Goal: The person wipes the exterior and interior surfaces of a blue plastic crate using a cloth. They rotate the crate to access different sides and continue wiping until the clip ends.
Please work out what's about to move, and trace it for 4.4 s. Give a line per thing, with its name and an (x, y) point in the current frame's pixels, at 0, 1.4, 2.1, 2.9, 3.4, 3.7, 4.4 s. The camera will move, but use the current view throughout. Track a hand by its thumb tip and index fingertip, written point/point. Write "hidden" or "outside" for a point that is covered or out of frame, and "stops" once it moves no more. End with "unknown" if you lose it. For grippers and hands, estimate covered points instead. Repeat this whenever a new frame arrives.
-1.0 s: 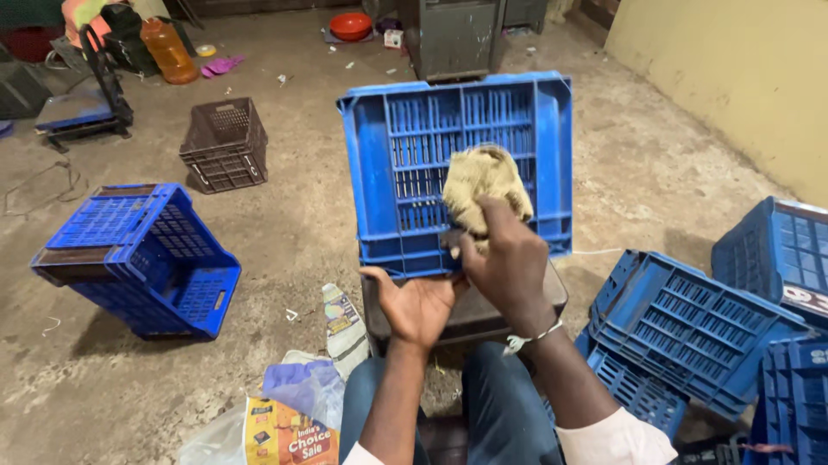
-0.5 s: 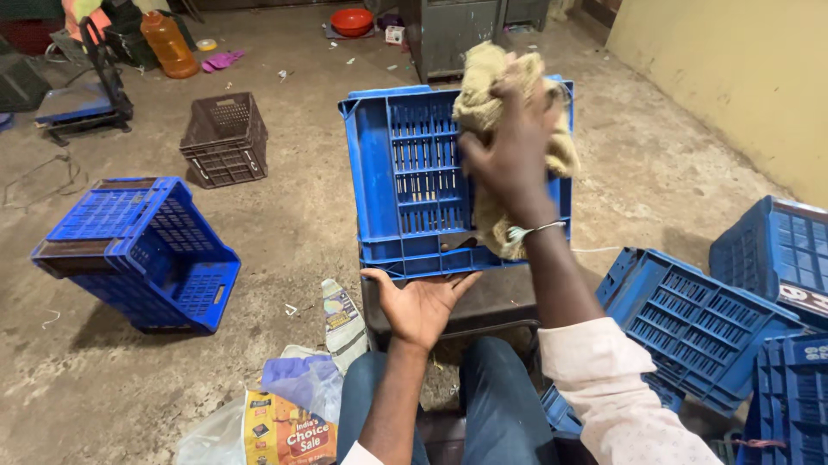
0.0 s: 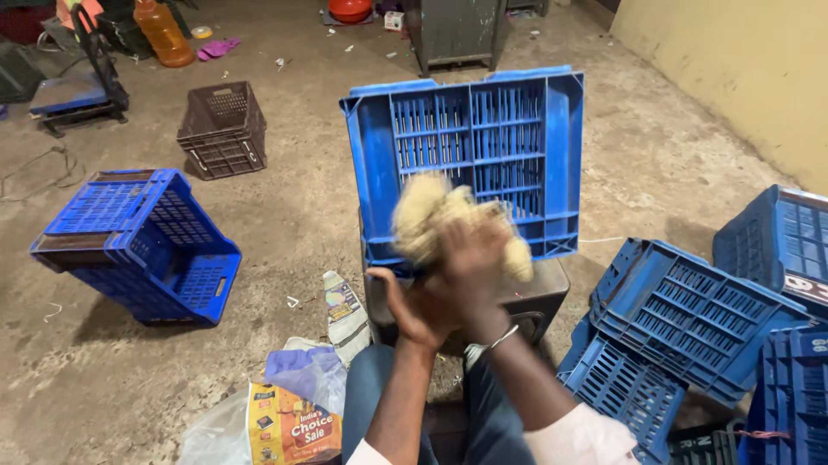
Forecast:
blue slotted plastic crate: (466, 171) (461, 173) (459, 169) (468, 180) (461, 187) (472, 186) (459, 189)
beige cloth: (453, 225) (567, 222) (439, 246) (418, 214) (519, 112) (390, 134) (540, 90)
left hand: (370, 270)/(434, 238) (356, 274)/(435, 225) (357, 282)/(423, 244) (371, 287)/(408, 246) (362, 285)/(435, 239) (368, 288)/(433, 244) (368, 286)/(438, 239)
right hand: (423, 267)/(430, 230) (561, 261)/(549, 227) (427, 292)/(424, 270) (404, 256)/(389, 231) (505, 158)/(507, 108) (365, 155)/(341, 129) (547, 88)/(566, 76)

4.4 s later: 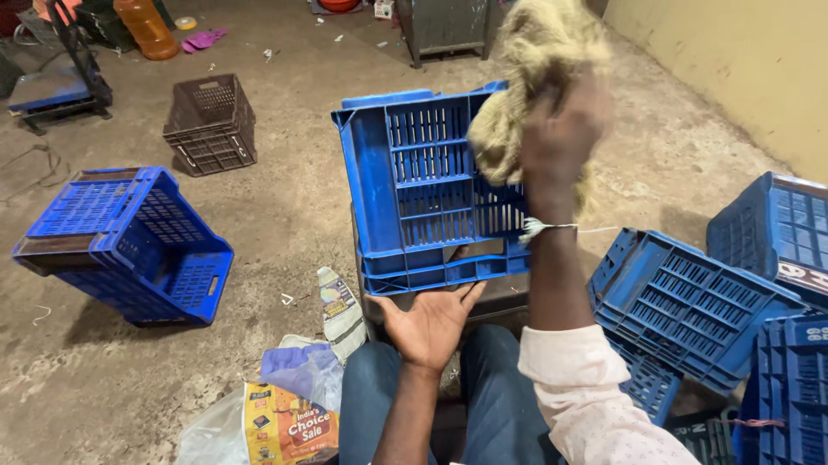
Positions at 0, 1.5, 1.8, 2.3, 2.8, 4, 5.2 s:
blue slotted plastic crate: (455, 187) (464, 181) (464, 179) (466, 168) (465, 175) (465, 174) (458, 163)
beige cloth: (538, 84) (558, 133) (541, 150) (424, 259) (553, 214) (389, 251) (420, 133)
left hand: (364, 289)/(435, 239) (378, 282)/(444, 238) (377, 281)/(445, 237) (396, 285)/(423, 254) (379, 284)/(445, 239) (453, 300)/(435, 268) (352, 277)/(434, 235)
right hand: (546, 81)/(566, 69) (534, 184)/(566, 117) (530, 203)/(532, 157) (415, 310)/(413, 285) (516, 266)/(543, 223) (378, 305)/(360, 276) (426, 174)/(409, 141)

